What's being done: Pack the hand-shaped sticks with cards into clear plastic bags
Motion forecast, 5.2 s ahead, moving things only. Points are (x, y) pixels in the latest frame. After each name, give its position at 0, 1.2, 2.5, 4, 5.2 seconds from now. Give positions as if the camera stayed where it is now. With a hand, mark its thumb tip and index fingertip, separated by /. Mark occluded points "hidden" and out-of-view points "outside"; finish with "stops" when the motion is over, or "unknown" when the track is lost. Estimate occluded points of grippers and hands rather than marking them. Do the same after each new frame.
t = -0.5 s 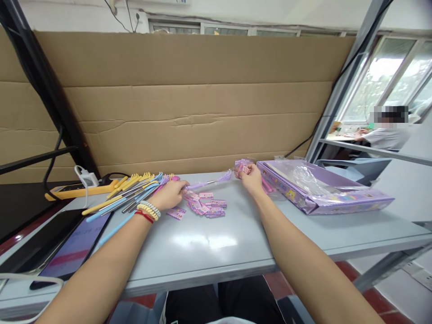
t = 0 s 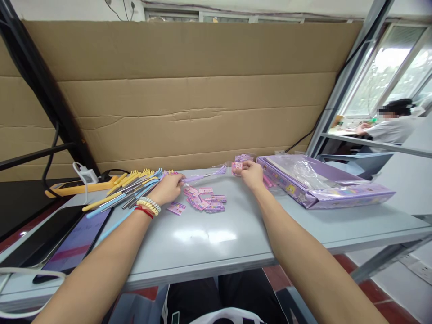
purple hand-shaped stick: (201, 176) (198, 178) (208, 184) (206, 180) (205, 179)
clear plastic bag: (206, 175) (205, 176) (212, 183) (211, 179) (210, 177)
small pink card: (237, 167) (227, 188) hidden (237, 171) (245, 167)
right hand: (231, 169)/(237, 167) (222, 194)/(232, 188) unknown

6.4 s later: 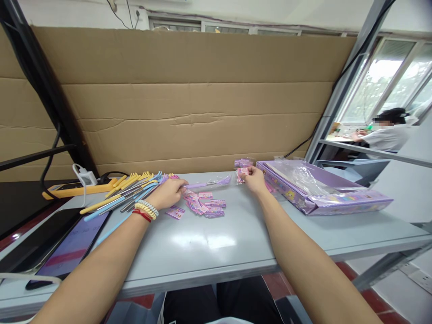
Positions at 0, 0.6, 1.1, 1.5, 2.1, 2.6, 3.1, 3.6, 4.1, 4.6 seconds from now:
small pink card: (242, 175) (239, 179) (241, 176) (239, 176) (240, 180) (239, 181) (237, 180) (237, 179) (231, 179) (233, 179)
left hand: (184, 187)/(189, 188) (185, 188)/(190, 189) (185, 188)/(189, 188) (184, 188)/(188, 188) (182, 185)/(186, 186) (180, 183)/(184, 183) (179, 182)/(183, 182) (180, 182)/(183, 182) (179, 182)/(182, 182) (183, 185)/(186, 187)
right hand: (239, 175)/(242, 173) (237, 176)/(243, 175) (239, 178)/(238, 172) (236, 179)/(239, 175) (238, 181)/(240, 176) (237, 182)/(238, 177) (233, 178)/(236, 174) stops

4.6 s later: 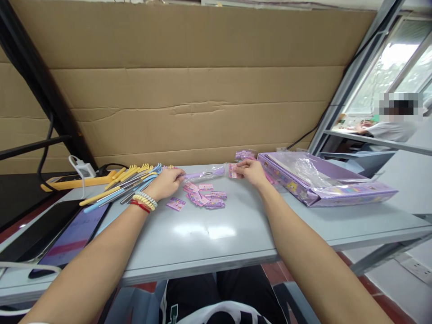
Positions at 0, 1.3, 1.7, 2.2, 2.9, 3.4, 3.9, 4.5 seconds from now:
purple hand-shaped stick: (201, 176) (204, 179) (205, 174) (205, 173) (202, 170) (207, 177) (205, 161) (208, 162)
clear plastic bag: (206, 175) (209, 178) (210, 173) (210, 171) (207, 168) (214, 174) (212, 154) (210, 154)
small pink card: (234, 171) (234, 177) (234, 172) (238, 170) (236, 165) (241, 162) (233, 132) (221, 127)
left hand: (183, 177)/(186, 179) (189, 181)/(192, 183) (187, 178)/(190, 179) (184, 176)/(187, 178) (183, 174)/(186, 176) (191, 186)/(189, 189) (198, 176)/(191, 185) (208, 180)/(204, 186)
right hand: (232, 170)/(238, 167) (232, 177)/(232, 173) (236, 172)/(238, 169) (236, 163)/(236, 163) (236, 159)/(234, 163) (240, 161)/(240, 165) (223, 163)/(223, 164) (201, 178)/(203, 180)

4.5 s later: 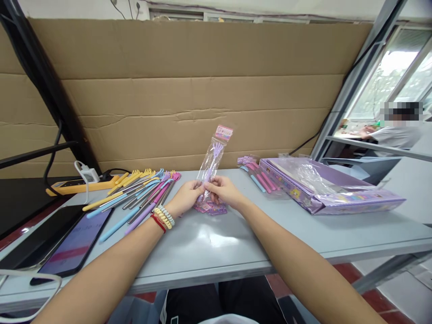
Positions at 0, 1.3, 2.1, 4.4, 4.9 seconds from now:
purple hand-shaped stick: (211, 167) (199, 181) (260, 174) (265, 172) (265, 172)
clear plastic bag: (213, 160) (196, 177) (257, 172) (263, 171) (263, 171)
small pink card: (223, 133) (182, 155) (246, 159) (254, 156) (254, 156)
left hand: (211, 186)/(206, 192) (207, 193)/(206, 202) (207, 198)/(207, 199) (165, 187)/(161, 188) (183, 176)/(182, 178)

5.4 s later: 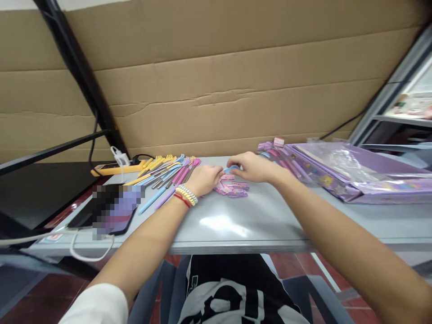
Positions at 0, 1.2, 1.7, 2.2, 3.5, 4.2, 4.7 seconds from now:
blue hand-shaped telescopic stick: (221, 172) (217, 168) (222, 171) (224, 173) (198, 142) (203, 153) (231, 157)
empty clear plastic bag: hidden hidden hidden hidden (238, 178) (224, 182) (233, 183)
left hand: (223, 173)/(221, 175) (213, 169)/(201, 175) (216, 172)/(205, 178) (217, 173)/(206, 179) (205, 155)/(205, 160) (204, 163)/(204, 169) (222, 177)/(219, 183)
right hand: (232, 173)/(227, 170) (335, 155)/(352, 154) (343, 175)/(346, 176) (342, 175)/(344, 176) (238, 167)/(239, 160) (225, 178)/(215, 175) (227, 161)/(225, 167)

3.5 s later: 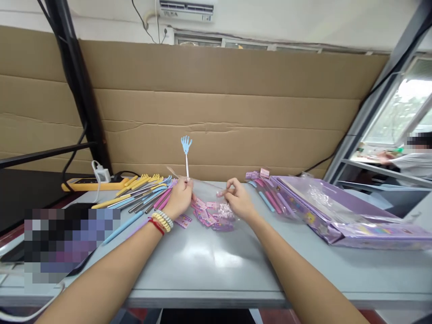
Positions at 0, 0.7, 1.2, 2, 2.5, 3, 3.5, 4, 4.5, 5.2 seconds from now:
blue hand-shaped telescopic stick: (187, 167) (191, 178) (219, 186) (212, 190) (210, 191) (211, 195) (228, 178) (226, 178) (206, 192) (219, 177)
empty clear plastic bag: (225, 209) (211, 212) (218, 216) (274, 221) (275, 225) (277, 230) stops
left hand: (193, 181)/(192, 186) (191, 188)/(190, 195) (208, 206)/(205, 213) (196, 195)/(193, 203) (195, 193)/(192, 198) (211, 199)/(206, 202) (162, 180)/(160, 181) (152, 179)/(150, 179) (196, 195)/(198, 186) (140, 175)/(141, 176)
right hand: (226, 197)/(227, 190) (212, 208)/(201, 203) (214, 190)/(213, 195) (244, 198)/(244, 186) (231, 182)/(228, 186) (213, 192)/(212, 198) (310, 175)/(304, 180) (328, 179)/(320, 183) (213, 187)/(216, 199) (316, 179)/(316, 184)

